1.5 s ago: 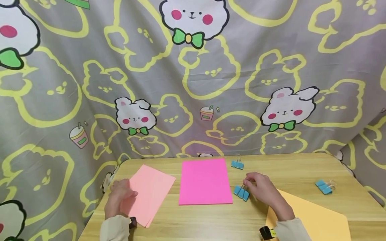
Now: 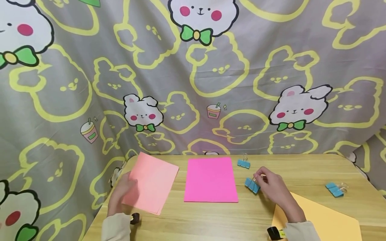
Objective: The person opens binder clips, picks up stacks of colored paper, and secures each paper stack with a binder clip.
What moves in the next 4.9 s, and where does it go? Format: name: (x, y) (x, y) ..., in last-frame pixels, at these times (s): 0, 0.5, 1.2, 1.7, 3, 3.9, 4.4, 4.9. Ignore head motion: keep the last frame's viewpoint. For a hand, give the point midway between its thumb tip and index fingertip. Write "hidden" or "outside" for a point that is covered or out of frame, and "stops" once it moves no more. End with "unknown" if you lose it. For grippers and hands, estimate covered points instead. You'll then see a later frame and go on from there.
light pink paper stack: (151, 183) (147, 160) (152, 163) (151, 163) (157, 157) (198, 172) (203, 174) (206, 177)
blue binder clip: (252, 185) (255, 183) (257, 181) (259, 182) (260, 175) (255, 172) (246, 175) (243, 175)
left hand: (135, 177) (135, 167) (142, 167) (142, 168) (147, 164) (186, 173) (191, 175) (194, 176)

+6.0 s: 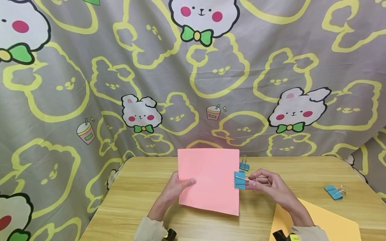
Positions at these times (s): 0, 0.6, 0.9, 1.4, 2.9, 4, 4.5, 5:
light pink paper stack: (209, 181) (210, 182) (211, 182) (211, 182) (213, 209) (164, 186) (152, 187) (153, 191)
blue binder clip: (240, 180) (237, 180) (237, 181) (236, 181) (228, 191) (171, 161) (156, 164) (158, 169)
left hand: (196, 180) (198, 181) (198, 182) (198, 181) (202, 189) (149, 170) (135, 176) (137, 181)
right hand: (252, 182) (248, 182) (248, 182) (247, 181) (233, 182) (243, 159) (245, 164) (251, 168)

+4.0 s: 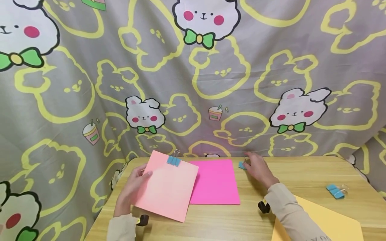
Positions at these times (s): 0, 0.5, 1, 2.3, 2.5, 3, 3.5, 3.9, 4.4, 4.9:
light pink paper stack: (167, 185) (156, 186) (157, 190) stops
hot pink paper stack: (215, 181) (215, 181) (215, 181) (215, 181) (215, 181) (227, 182) (231, 189) (232, 191) (231, 193) (231, 196)
blue binder clip: (174, 161) (160, 164) (162, 169) stops
blue binder clip: (242, 165) (245, 169) (249, 167) (284, 180) (283, 180) (285, 181) (281, 180) stops
left hand: (152, 170) (138, 176) (141, 181) (151, 183) (168, 180) (199, 182) (206, 188) (207, 189) (207, 184) (207, 183)
right hand: (245, 159) (247, 163) (253, 167) (286, 178) (285, 178) stops

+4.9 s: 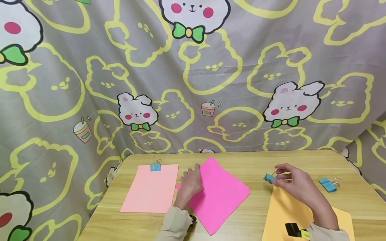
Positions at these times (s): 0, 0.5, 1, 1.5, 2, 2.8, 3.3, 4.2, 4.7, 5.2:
hot pink paper stack: (213, 194) (214, 195) (215, 197) (208, 175) (203, 158) (208, 160) (209, 160) (207, 161) (211, 167) (213, 167)
blue binder clip: (270, 178) (271, 178) (271, 179) (270, 179) (269, 180) (269, 180) (269, 181) (266, 179) (263, 175) (261, 172)
left hand: (200, 179) (201, 180) (200, 180) (193, 166) (189, 160) (195, 161) (196, 164) (193, 164) (197, 167) (199, 168)
right hand: (275, 176) (276, 176) (276, 177) (275, 176) (274, 177) (274, 177) (272, 180) (270, 178) (269, 172) (268, 173)

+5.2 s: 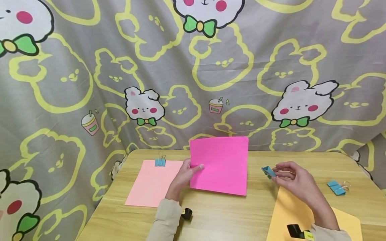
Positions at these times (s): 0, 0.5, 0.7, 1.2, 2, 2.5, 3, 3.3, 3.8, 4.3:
blue binder clip: (268, 172) (265, 169) (265, 168) (263, 168) (260, 165) (258, 167) (255, 168) stops
right hand: (275, 173) (274, 169) (275, 168) (272, 167) (270, 167) (268, 168) (264, 169) (263, 170) stops

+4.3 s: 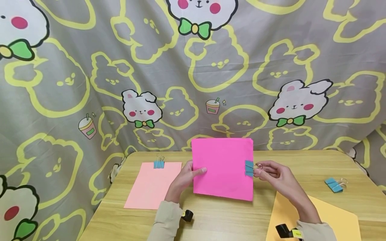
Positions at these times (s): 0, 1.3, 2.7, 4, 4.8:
hot pink paper stack: (223, 169) (224, 203) (211, 183) stops
blue binder clip: (250, 169) (238, 183) (211, 160) (208, 163) (209, 163)
left hand: (208, 169) (214, 177) (192, 165) (191, 173) (247, 182)
right hand: (258, 168) (241, 176) (338, 175) (347, 183) (350, 180)

